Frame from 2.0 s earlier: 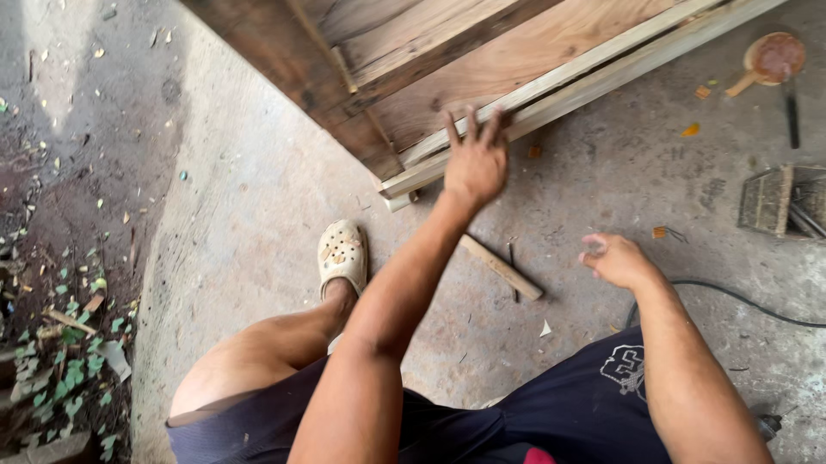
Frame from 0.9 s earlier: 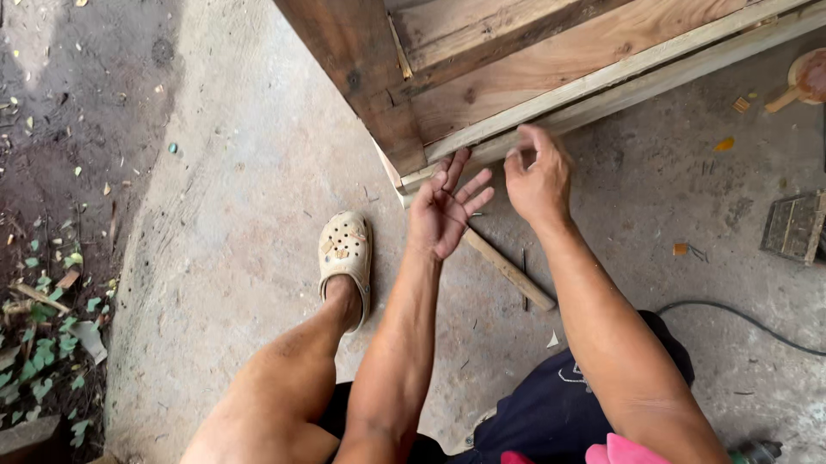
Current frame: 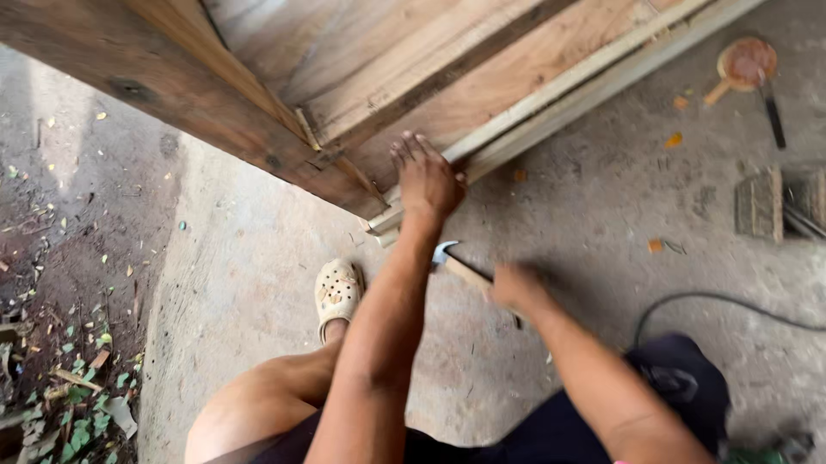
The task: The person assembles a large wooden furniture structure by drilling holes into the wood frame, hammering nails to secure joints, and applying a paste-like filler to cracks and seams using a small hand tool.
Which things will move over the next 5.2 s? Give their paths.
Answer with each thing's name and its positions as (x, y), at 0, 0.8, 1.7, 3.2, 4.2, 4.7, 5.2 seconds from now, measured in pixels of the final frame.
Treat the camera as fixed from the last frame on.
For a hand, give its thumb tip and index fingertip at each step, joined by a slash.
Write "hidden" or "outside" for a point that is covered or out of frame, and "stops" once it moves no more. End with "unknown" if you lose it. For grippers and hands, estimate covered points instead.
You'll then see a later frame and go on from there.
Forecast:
claw hammer with wooden handle: (480, 281) (432, 172) (404, 176) (538, 291) (573, 312) stops
green corded electric drill: (768, 451) (768, 451) (768, 451) (768, 451) outside outside (665, 435)
left hand: (463, 176)/(417, 131) (471, 163)/(448, 131) (473, 166)/(447, 133) (408, 259)/(408, 256) (410, 229)/(422, 176) (432, 222)/(425, 185) (443, 222)/(427, 176)
right hand: (502, 258)/(499, 242) (479, 194)/(466, 159) (444, 183)/(401, 139) (544, 308)/(546, 294) outside unknown

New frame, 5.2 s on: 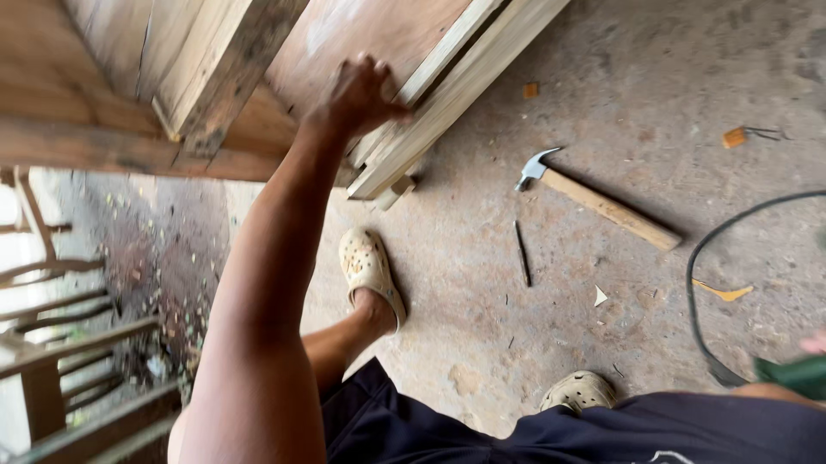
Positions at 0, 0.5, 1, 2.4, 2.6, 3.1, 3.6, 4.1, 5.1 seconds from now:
green corded electric drill: (794, 374) (489, 230) (486, 214) (495, 191) (495, 192) (489, 191) (494, 187) (487, 184) (476, 162)
left hand: (415, 120)/(391, 66) (402, 132)/(376, 50) (404, 133)/(381, 54) (415, 123)/(396, 63) (412, 122)/(393, 51) (414, 123)/(397, 49) (415, 125)/(399, 54) (411, 117)/(400, 48) (381, 111)/(359, 30)
right hand: (824, 336)/(818, 296) (552, 290)/(533, 250) (542, 283)/(527, 246) (546, 264)/(539, 230) (543, 263)/(538, 233) (535, 269)/(534, 243) (541, 260)/(538, 232) (534, 254)/(532, 236) (500, 213)/(482, 168)

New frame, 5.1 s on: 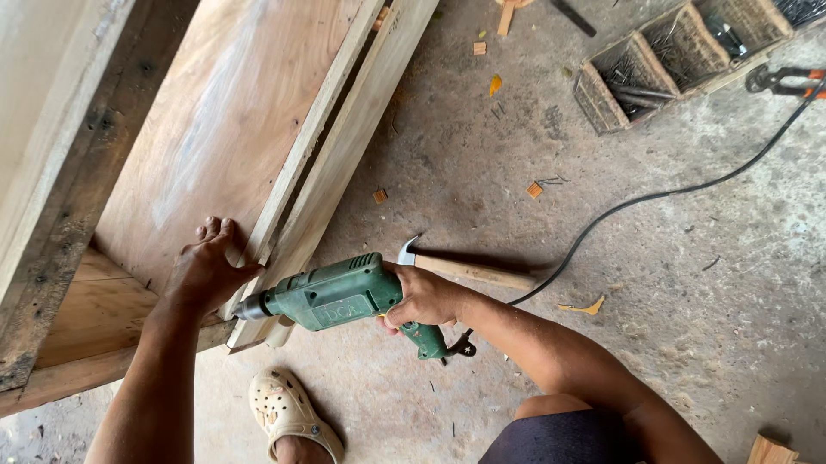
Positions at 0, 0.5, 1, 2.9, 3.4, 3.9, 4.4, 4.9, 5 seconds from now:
claw hammer with wooden handle: (467, 269) (467, 269) (467, 269) (467, 269) (467, 269) (467, 269) (467, 269) (467, 269) (501, 266)
green corded electric drill: (338, 295) (366, 284) (713, 292) hidden hidden hidden hidden hidden hidden
small steel nail: hidden hidden hidden hidden hidden (264, 315) (265, 318) (304, 279) (304, 279)
left hand: (264, 273)/(226, 216) (272, 267)/(230, 204) (290, 174)/(262, 132) unknown
right hand: (389, 324)/(362, 291) (427, 311)/(399, 281) (705, 345)/(689, 316) (509, 244)/(516, 238) (295, 298)/(300, 300) (278, 309)/(285, 313) (274, 308)/(279, 312) (471, 285)/(476, 253) (498, 279)/(502, 266)

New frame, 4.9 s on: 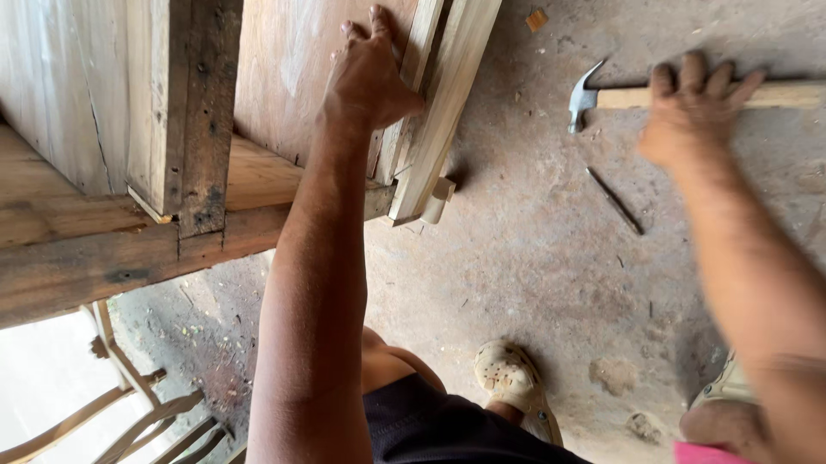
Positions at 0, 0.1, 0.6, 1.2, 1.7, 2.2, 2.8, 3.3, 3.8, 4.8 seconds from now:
claw hammer with wooden handle: (697, 97) (708, 77) (544, 175) (510, 178) (555, 164) (517, 195) (504, 197) (540, 186) outside (635, 198)
thin metal nail punch: (614, 200) (614, 200) (614, 200) (614, 200) (614, 200) (614, 200) (614, 200) (614, 200) (627, 211) (442, 130)
left hand: (408, 99)/(368, 6) (420, 84)/(386, 6) (419, 57)/outside (416, 53)/outside (414, 56)/outside (420, 53)/outside (425, 52)/(406, 5) (430, 42)/outside (636, 236)/(651, 214) (432, 138)/(431, 127)
right hand: (638, 125)/(648, 76) (684, 109)/(692, 87) (494, 205)/(521, 146) (481, 204)/(507, 139) (501, 198)/(540, 141) (484, 208)/(508, 157) (473, 220)/(492, 149) (498, 212)/(528, 144) (751, 169)/(823, 109) (557, 210)/(573, 132)

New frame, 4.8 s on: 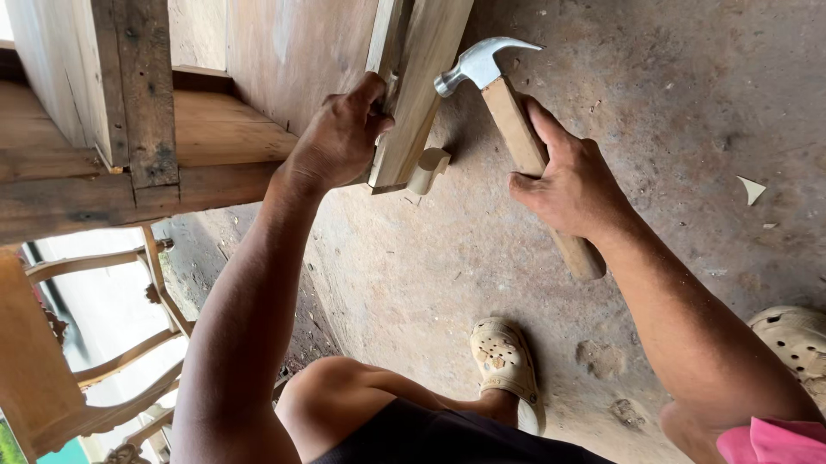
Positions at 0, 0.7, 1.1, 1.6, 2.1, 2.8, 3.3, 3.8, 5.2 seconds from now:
claw hammer with wooden handle: (527, 148) (543, 99) (595, 68) (650, 42) (523, 122) (710, 46) (671, 43) (671, 57) (553, 114)
thin metal nail punch: (385, 101) (388, 96) (393, 97) (397, 97) (403, 88) (408, 103) (408, 92) (404, 110) (399, 109)
left hand: (387, 111)/(385, 100) (386, 120)/(393, 100) (386, 118)/(394, 101) (388, 115)/(398, 106) (395, 113)/(409, 85) (396, 114)/(406, 99) (395, 112)/(410, 89) (395, 122)/(413, 98) (395, 127)/(408, 100)
right hand: (514, 175)/(522, 92) (515, 114)/(546, 26) (549, 93)/(572, 25) (609, 54)/(626, 15) (514, 143)/(527, 43) (655, 53)/outside (606, 83)/(632, 28) (623, 85)/outside (546, 127)/(612, 42)

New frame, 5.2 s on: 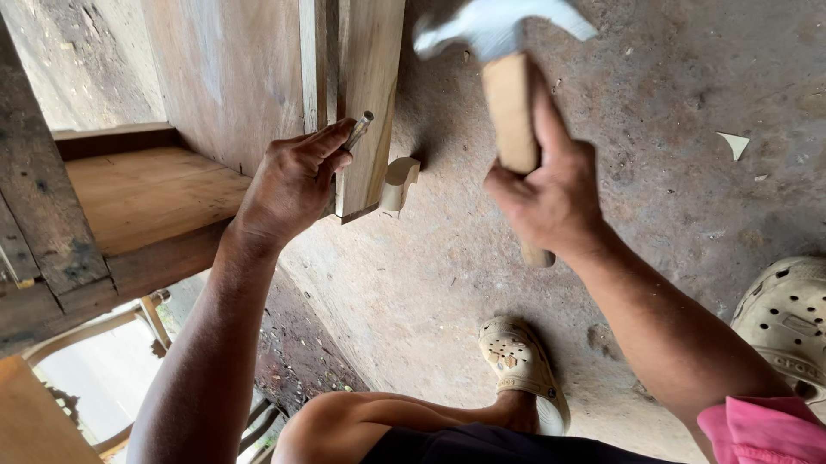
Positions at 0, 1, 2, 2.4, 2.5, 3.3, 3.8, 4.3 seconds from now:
claw hammer with wooden handle: (514, 129) (479, 149) (820, 102) (725, 60) outside outside outside outside
thin metal nail punch: (354, 137) (349, 139) (520, 181) (516, 218) stops
left hand: (352, 157)/(361, 127) (353, 145)/(359, 122) (497, 171)/(522, 151) outside outside (279, 26)/outside outside outside
right hand: (510, 140)/(564, 50) (482, 170)/(507, 67) outside/(767, 62) (744, 69)/(672, 22) (759, 29)/outside outside outside outside

